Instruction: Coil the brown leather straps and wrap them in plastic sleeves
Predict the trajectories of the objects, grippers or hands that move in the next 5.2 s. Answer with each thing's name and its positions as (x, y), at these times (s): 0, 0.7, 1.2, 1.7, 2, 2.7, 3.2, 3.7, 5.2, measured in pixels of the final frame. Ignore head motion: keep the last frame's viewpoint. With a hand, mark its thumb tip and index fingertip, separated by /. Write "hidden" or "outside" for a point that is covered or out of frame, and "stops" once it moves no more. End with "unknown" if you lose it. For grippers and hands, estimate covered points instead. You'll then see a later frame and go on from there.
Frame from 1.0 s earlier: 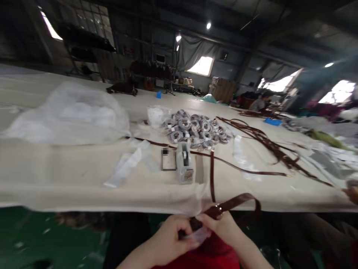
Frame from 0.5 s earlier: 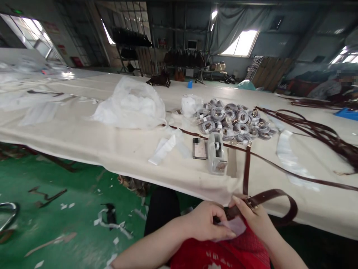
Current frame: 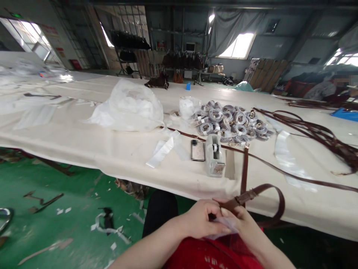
brown leather strap: (260, 189) (294, 198) (284, 201) (275, 205) (273, 203) (263, 191) (270, 210) (255, 201) (271, 185)
clear plastic sleeve: (225, 226) (211, 204) (210, 204) (212, 214) (216, 220) (214, 205) (213, 217) (213, 219) hidden
left hand: (231, 235)/(221, 228) (214, 215)/(206, 212) (211, 216)/(205, 213) (215, 224)/(215, 219) (219, 225)/(222, 221) (215, 199)/(206, 213) (214, 206)/(212, 225) (218, 208)/(215, 226) unknown
right hand: (226, 207)/(219, 200) (286, 193)/(273, 191) unknown

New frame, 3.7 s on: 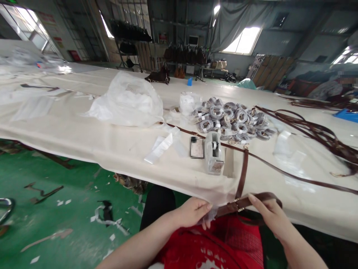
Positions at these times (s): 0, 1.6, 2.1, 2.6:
brown leather strap: (252, 200) (269, 184) (277, 183) (243, 192)
right hand: (244, 198)/(238, 204) (240, 187)/(236, 180) (256, 181)/(247, 175) (230, 195)/(216, 196)

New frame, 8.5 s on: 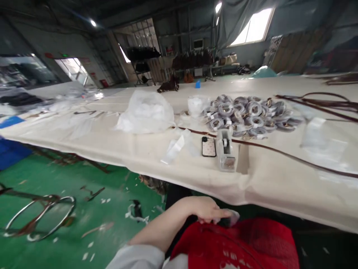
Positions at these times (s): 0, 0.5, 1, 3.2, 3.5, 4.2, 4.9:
brown leather strap: (230, 217) (215, 212) (213, 208) (211, 177) (210, 187) (222, 213) (226, 200)
clear plastic sleeve: (233, 217) (217, 212) (215, 207) (212, 178) (210, 187) (222, 214) (226, 202)
left hand: (231, 213)/(215, 224) (220, 198)/(210, 223) (218, 195)/(214, 224) (196, 161)/(217, 180) unknown

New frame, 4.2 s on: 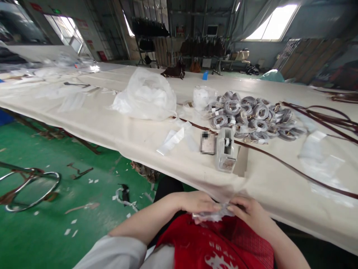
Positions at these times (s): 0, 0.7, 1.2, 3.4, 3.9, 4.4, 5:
brown leather strap: (215, 213) (221, 201) (217, 198) (207, 226) (208, 224) (207, 227) (205, 227)
clear plastic sleeve: (215, 214) (221, 203) (217, 199) (207, 230) (209, 224) (207, 230) (205, 230)
white paper strip: hidden hidden hidden (238, 225) (215, 234) (217, 222) (213, 216)
left hand: (223, 209)/(210, 220) (217, 186)/(219, 188) (213, 180)/(214, 182) (206, 200)/(210, 207) (207, 201)/(211, 207) (206, 202)/(211, 207) (206, 202)/(209, 210)
right hand: (229, 205)/(232, 212) (222, 201)/(222, 208) (220, 202)/(218, 192) unknown

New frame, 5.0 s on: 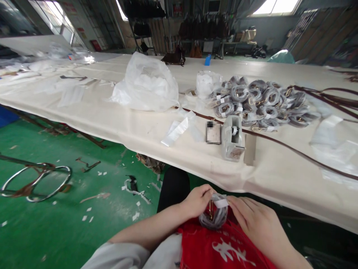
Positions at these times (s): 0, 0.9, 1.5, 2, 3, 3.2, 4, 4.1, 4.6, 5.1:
brown leather strap: (213, 214) (216, 215) (218, 216) (222, 220) (216, 218) (211, 213) (215, 192) (216, 190) (216, 190) (218, 183)
clear plastic sleeve: (214, 217) (216, 217) (218, 218) (222, 222) (216, 220) (211, 215) (217, 193) (218, 191) (217, 192) (218, 185)
white paper strip: (222, 203) (220, 194) (224, 195) (226, 197) (223, 199) (218, 201) (216, 186) (216, 186) (215, 183) (218, 176)
left hand: (214, 191)/(217, 197) (220, 193)/(215, 202) (223, 195)/(218, 204) (225, 203)/(219, 196) (220, 205)/(220, 209) (215, 198)/(223, 197) (216, 177)/(217, 176) (215, 178)/(216, 176) (215, 174)/(216, 173) (218, 169)/(216, 166)
right hand: (234, 206)/(228, 202) (221, 190)/(220, 199) (229, 190)/(224, 199) (224, 201)/(225, 205) (221, 199)/(224, 205) (222, 205)/(214, 201) (243, 143)/(240, 145) (238, 142)/(236, 146) (236, 156)/(235, 163) (225, 184)/(220, 192)

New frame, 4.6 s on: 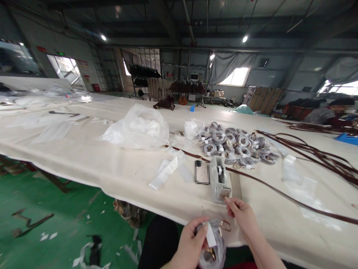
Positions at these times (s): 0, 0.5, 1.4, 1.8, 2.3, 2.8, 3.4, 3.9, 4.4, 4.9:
brown leather strap: (211, 247) (212, 235) (208, 227) (206, 229) (212, 234) (214, 239) (216, 244) (217, 245) (221, 259) outside
clear plastic sleeve: (213, 249) (213, 238) (209, 229) (206, 232) (213, 234) (215, 239) (217, 246) (219, 245) (223, 260) outside
white paper strip: (210, 235) (211, 225) (207, 217) (202, 212) (207, 218) (210, 224) (212, 225) (212, 229) (215, 257) outside
left hand: (209, 223)/(209, 221) (211, 216)/(208, 212) (209, 225)/(207, 211) (210, 219)/(203, 206) (213, 225)/(208, 211) (215, 232)/(210, 217) (217, 233)/(214, 220) (207, 234)/(214, 220) (207, 248)/(216, 246) (211, 267)/(221, 250)
right hand: (225, 198)/(226, 207) (219, 237)/(216, 248) (216, 235)/(211, 241) (215, 247)/(210, 265) (218, 254)/(210, 249) (217, 261)/(206, 256) (224, 243)/(221, 231) (221, 248)/(223, 246) (249, 246)/(245, 252) (224, 246)/(225, 266)

